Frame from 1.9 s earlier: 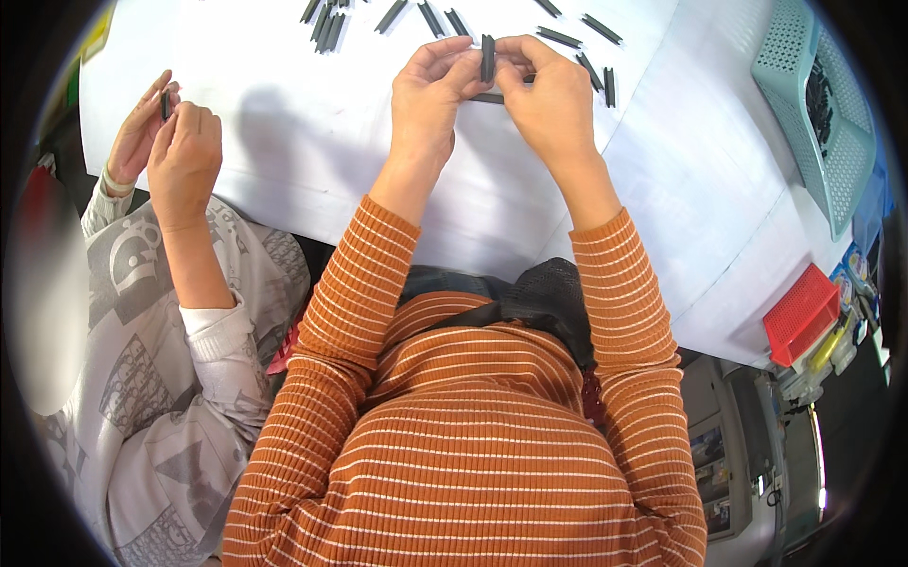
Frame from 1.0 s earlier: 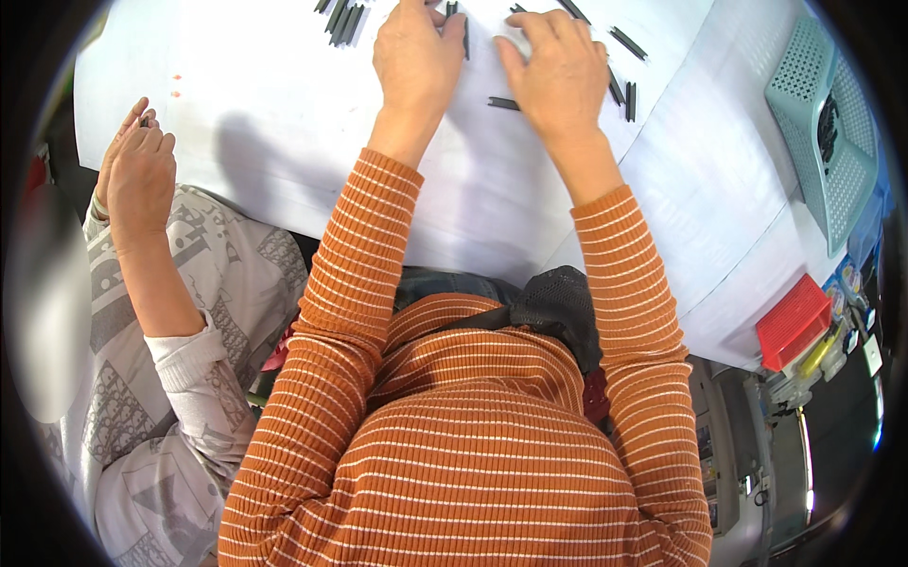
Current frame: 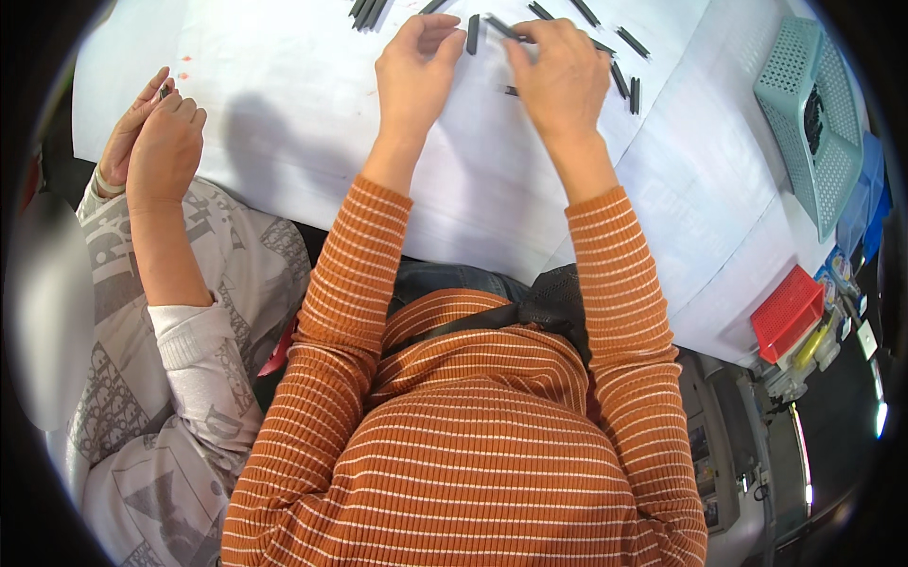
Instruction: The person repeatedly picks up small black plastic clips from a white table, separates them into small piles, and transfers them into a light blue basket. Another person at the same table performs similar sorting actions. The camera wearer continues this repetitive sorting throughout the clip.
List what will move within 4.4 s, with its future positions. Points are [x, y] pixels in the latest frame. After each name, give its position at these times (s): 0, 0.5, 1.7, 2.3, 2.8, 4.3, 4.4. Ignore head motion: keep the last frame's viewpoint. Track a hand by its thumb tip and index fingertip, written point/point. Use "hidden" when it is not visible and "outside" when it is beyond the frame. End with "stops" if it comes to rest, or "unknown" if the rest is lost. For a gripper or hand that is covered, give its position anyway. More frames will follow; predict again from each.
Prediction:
black plastic clip: [472, 34] [503, 84] [501, 81] hidden hidden hidden hidden
black plastic clip: [504, 28] [526, 41] [526, 41] [526, 41] [526, 41] hidden hidden
bunch of black plastic clips: hidden hidden [575, 88] [622, 128] [618, 95] [663, 99] [668, 102]
bunch of black plastic clips: hidden hidden hidden [528, 107] [518, 113] [515, 64] [515, 62]
left hand: [462, 34]/[453, 24] [495, 80]/[492, 59] [477, 101]/[492, 85] [516, 111]/[526, 95] [508, 119]/[518, 104] [538, 32]/[550, 38] [541, 28]/[552, 37]
right hand: [506, 43]/[517, 32] [515, 92]/[509, 78] [568, 99]/[575, 78] [596, 126]/[594, 116] [590, 87]/[624, 90] [656, 72]/[637, 69] [665, 76]/[643, 75]

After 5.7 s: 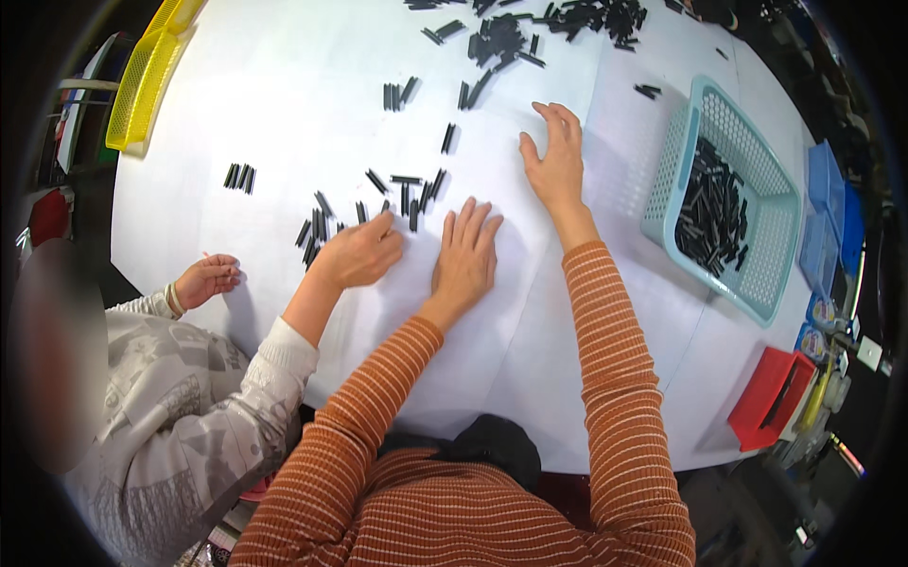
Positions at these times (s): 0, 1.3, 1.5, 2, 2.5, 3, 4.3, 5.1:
black plastic clip: hidden [409, 297] [409, 297] [410, 293] [432, 317] [424, 318] stops
black plastic clip: hidden [472, 300] [472, 300] [472, 316] [471, 320] stops
black plastic clip: hidden [477, 282] [477, 282] [477, 282] [477, 282] [476, 290] [492, 317] [492, 317]
black plastic clip: hidden [489, 278] [489, 278] [489, 278] [489, 278] [489, 278] [503, 286] [509, 302]
left hand: [486, 244]/[496, 216] [420, 364]/[431, 350] [412, 351]/[418, 342] [406, 295]/[402, 283] [425, 314]/[422, 304] [404, 304]/[407, 295] [497, 288]/[495, 279] [380, 312]/[395, 303]
right hand: [523, 139]/[535, 108] [504, 278]/[505, 260] [511, 288]/[513, 276] [479, 323]/[485, 314] [476, 329]/[481, 327] [465, 304]/[472, 298] [507, 292]/[510, 285] [521, 272]/[524, 263]

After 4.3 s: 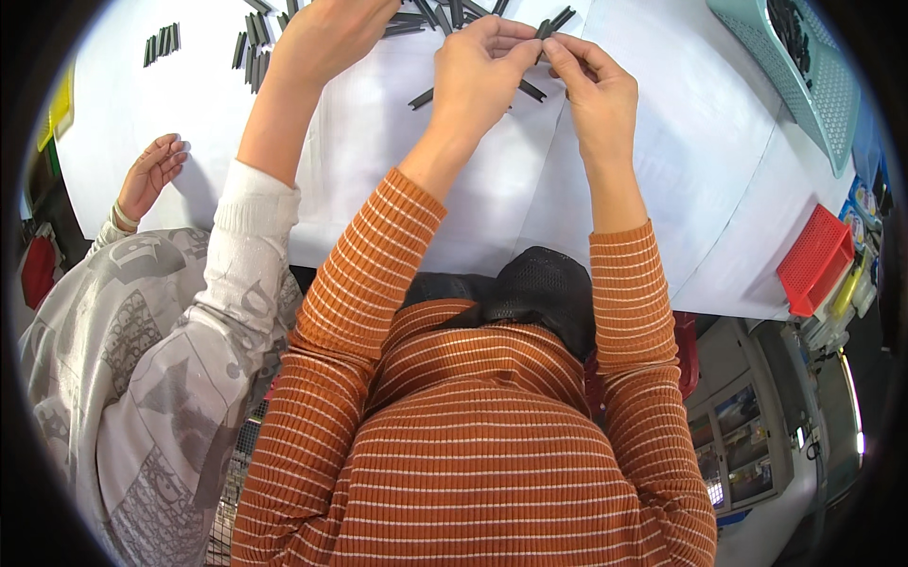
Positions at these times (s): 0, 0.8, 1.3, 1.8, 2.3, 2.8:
black plastic clip: [541, 40] [551, 66] stops
black plastic clip: [560, 20] [554, 23] outside [549, 20] stops
black plastic clip: [504, 1] [504, 1] [504, 1] [504, 1] outside outside
left hand: [532, 43]/[525, 37] [362, 105]/[381, 86] [353, 124]/[374, 101] [360, 126]/[379, 102] stops
right hand: [550, 45]/[549, 42] [563, 23]/[566, 12] [566, 1]/outside [543, 16]/[548, 8] outside outside

